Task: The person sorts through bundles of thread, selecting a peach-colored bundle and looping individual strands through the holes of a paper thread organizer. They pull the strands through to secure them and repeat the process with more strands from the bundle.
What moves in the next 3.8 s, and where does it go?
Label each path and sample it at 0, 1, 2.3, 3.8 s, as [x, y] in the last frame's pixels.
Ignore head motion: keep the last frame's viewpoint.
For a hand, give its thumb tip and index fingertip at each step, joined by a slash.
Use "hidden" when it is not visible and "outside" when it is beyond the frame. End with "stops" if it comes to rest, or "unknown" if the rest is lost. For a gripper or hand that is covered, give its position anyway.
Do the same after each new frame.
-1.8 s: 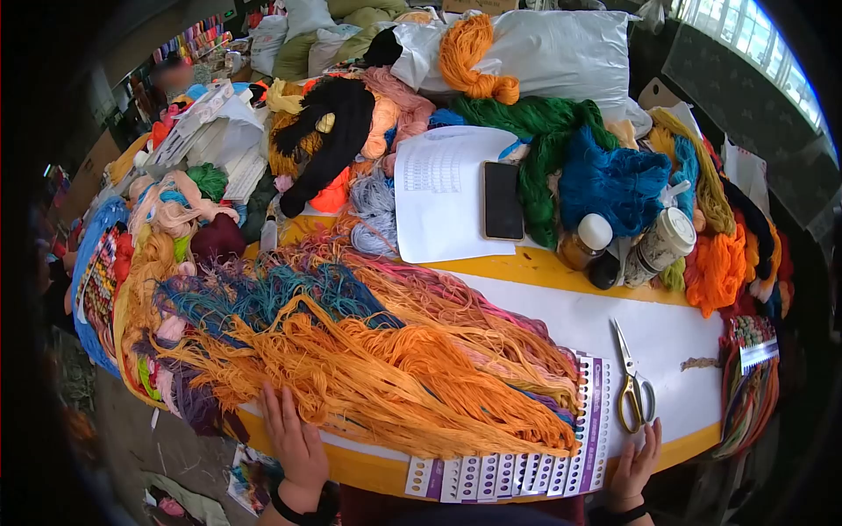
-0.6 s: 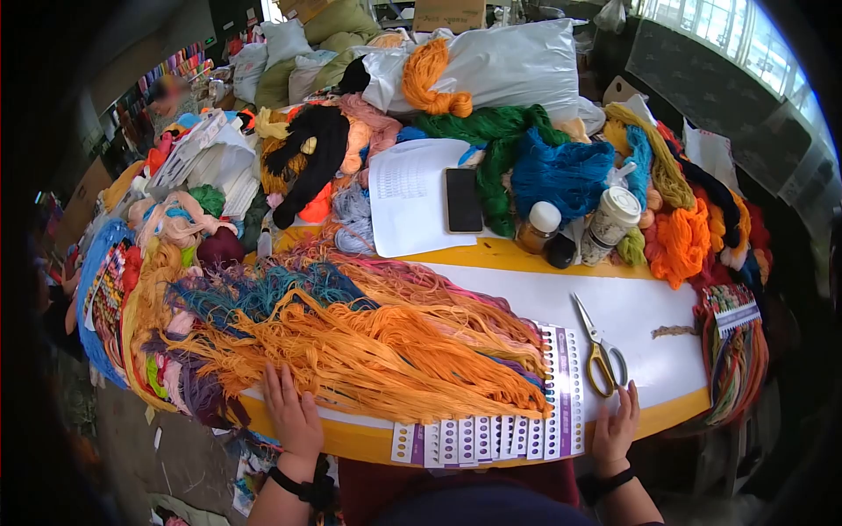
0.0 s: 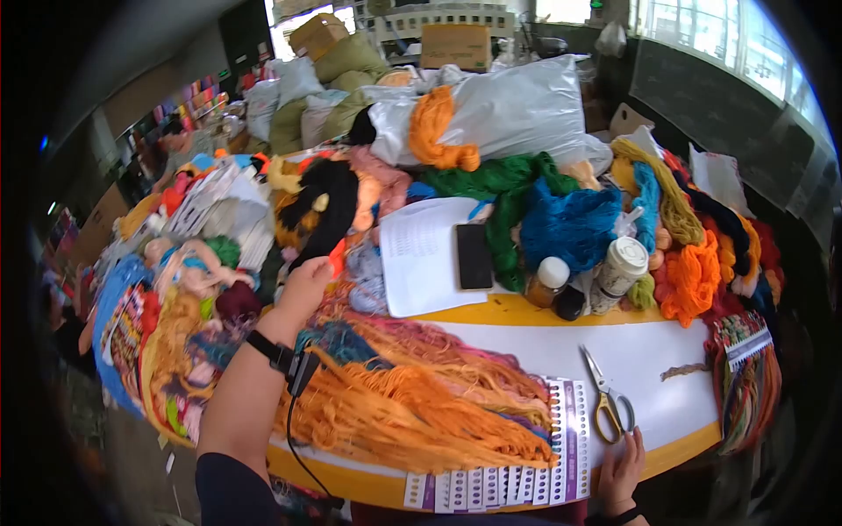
peach thread bundle: [366, 201] [368, 186] [369, 489] outside
pale lavender-blue thread bundle: [366, 276] [366, 276] [315, 440] [296, 478]
left hand: [330, 268]/[327, 262] [350, 188]/[354, 189] [299, 524]/[316, 481] [286, 481]/[285, 452]
right hand: [612, 455]/[630, 434] [608, 454]/[629, 431] outside/[355, 475] [720, 495]/[725, 491]

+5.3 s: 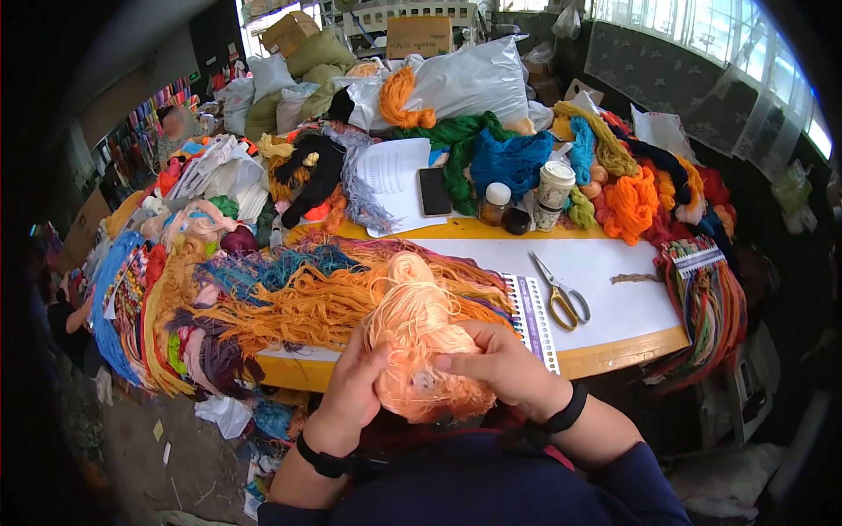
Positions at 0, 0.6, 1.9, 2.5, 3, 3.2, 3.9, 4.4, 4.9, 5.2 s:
peach thread bundle: [418, 339] [434, 342] [365, 353] [413, 350] [385, 365] [356, 324] [402, 404] [250, 421] [153, 409] [216, 430]
left hand: [389, 346]/[389, 309] [394, 410]/[408, 395] [301, 303]/[306, 289] [377, 343]/[382, 320] [302, 342]/[327, 332] [210, 361]/[203, 337] [318, 392]/[361, 381] [181, 399]/[220, 337] [50, 315]/[62, 264] [147, 346]/[169, 322]
right hand: [441, 361]/[426, 346] [451, 348]/[438, 336] [445, 354]/[448, 298] [422, 362]/[419, 363] [456, 368]/[440, 376] [532, 334]/[509, 326] [464, 426]/[450, 414] [435, 430]/[419, 384] [443, 396]/[433, 386] [365, 407]/[361, 393]

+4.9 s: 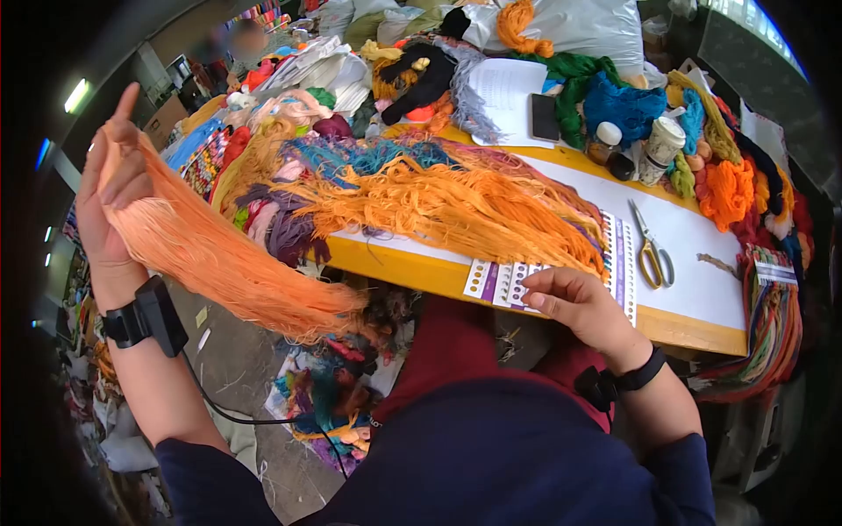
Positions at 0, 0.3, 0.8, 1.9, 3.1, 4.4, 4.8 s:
peach thread bundle: [197, 250] [265, 287] [400, 274] [430, 256] [436, 256] [439, 253] [444, 259]
left hand: [103, 134]/[137, 89] [214, 179]/[247, 165] [423, 268]/[436, 248] [462, 268]/[471, 250] [469, 262]/[476, 248] [468, 263]/[478, 246] [477, 268]/[484, 246]
right hand: [534, 299]/[525, 288] [450, 288]/[447, 275] [416, 334]/[416, 345] [477, 261]/[465, 259] [480, 262]/[470, 262] [483, 255]/[472, 264] [476, 259]/[471, 268]

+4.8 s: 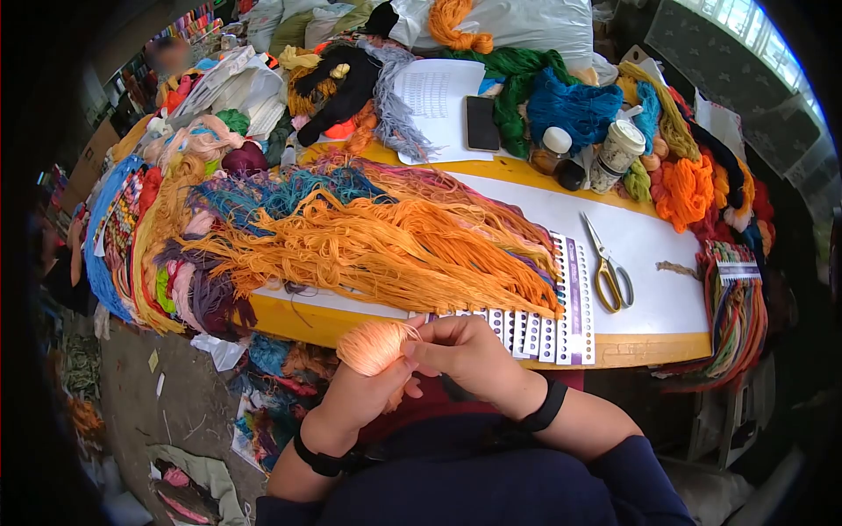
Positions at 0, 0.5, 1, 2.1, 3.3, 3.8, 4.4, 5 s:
peach thread bundle: [374, 347] [367, 345] [301, 363] [357, 320] [346, 305] [276, 324] [353, 342] [355, 342]
small bunch of peach strands: hidden hidden [487, 333] [414, 311] [396, 302] [317, 280] [303, 279] [303, 279]
left hand: [413, 355]/[418, 319] [400, 353]/[412, 321] [249, 331]/[249, 301] [396, 309]/[399, 304] [381, 295]/[380, 283] [255, 282]/[260, 269] [390, 354]/[396, 317] [397, 350]/[401, 315]
right hand: [411, 346]/[406, 353] [413, 343]/[406, 347] [614, 234]/[610, 248] [426, 312]/[428, 325] [435, 304]/[432, 304] [431, 312]/[430, 308] [400, 341]/[393, 343] [397, 346]/[394, 342]

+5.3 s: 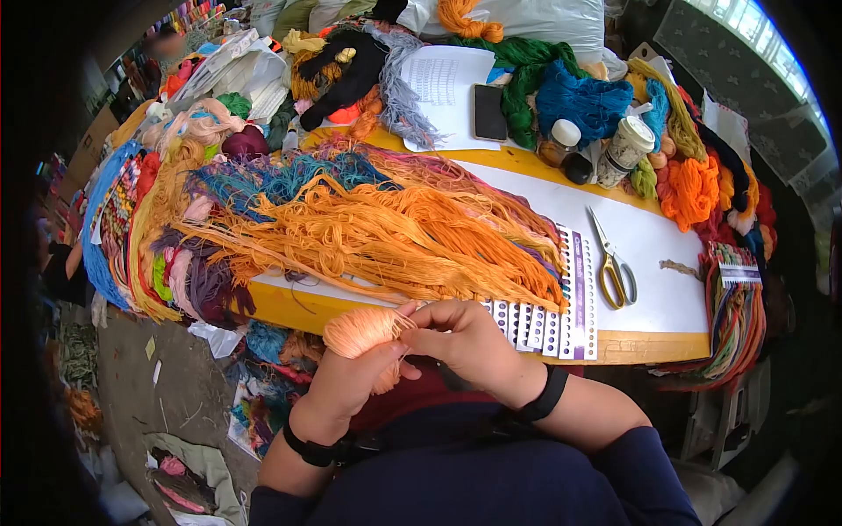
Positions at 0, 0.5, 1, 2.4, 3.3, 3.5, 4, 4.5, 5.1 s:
peach thread bundle: [360, 334] [366, 333] [262, 351] [397, 295] [383, 307] [400, 315] [386, 308] [400, 304] [368, 310]
small bunch of peach strands: hidden hidden [609, 301] [555, 316] [460, 302] [466, 301] [488, 303] [483, 304] [438, 311]
left hand: [403, 343]/[410, 307] [403, 340]/[414, 308] [206, 332]/[202, 308] [443, 297]/[437, 284] [435, 312]/[419, 273] [448, 317]/[442, 284] [431, 304]/[424, 280] [455, 308]/[448, 277] [406, 309]/[405, 278]
right hand: [406, 336]/[402, 338] [414, 333]/[408, 334] [739, 230]/[735, 231] [467, 304]/[464, 306] [480, 295]/[477, 291] [485, 295]/[482, 290] [528, 286]/[527, 283] [506, 292]/[502, 288] [469, 300]/[470, 301]

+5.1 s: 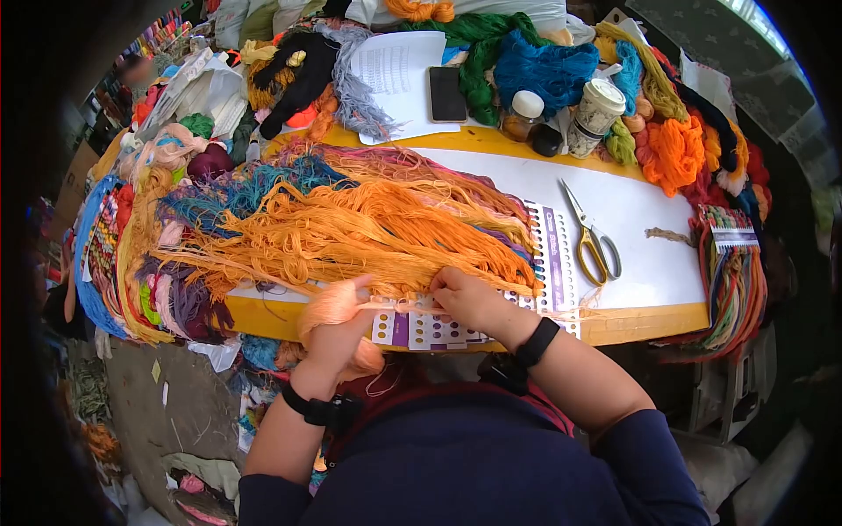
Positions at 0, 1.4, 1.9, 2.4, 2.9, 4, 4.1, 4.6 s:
peach thread bundle: [331, 313] [327, 350] [336, 347] [332, 344] [345, 346] [285, 362] [264, 365] [315, 349]
small bunch of peach strands: hidden hidden hidden hidden [390, 330] [528, 318] [583, 288] [564, 305]
left hand: [368, 308]/[365, 276] [366, 366]/[376, 326] [377, 354]/[385, 316] [367, 345]/[378, 317] [382, 344]/[388, 324] [203, 335]/[208, 329] [179, 347]/[181, 341] [396, 300]/[409, 292]
right hand: [432, 293]/[435, 293] [379, 351]/[371, 352] [379, 347]/[372, 346] [386, 337]/[382, 340] [401, 332]/[393, 330] [668, 229]/[667, 244] [709, 212]/[708, 222] [453, 304]/[454, 306]

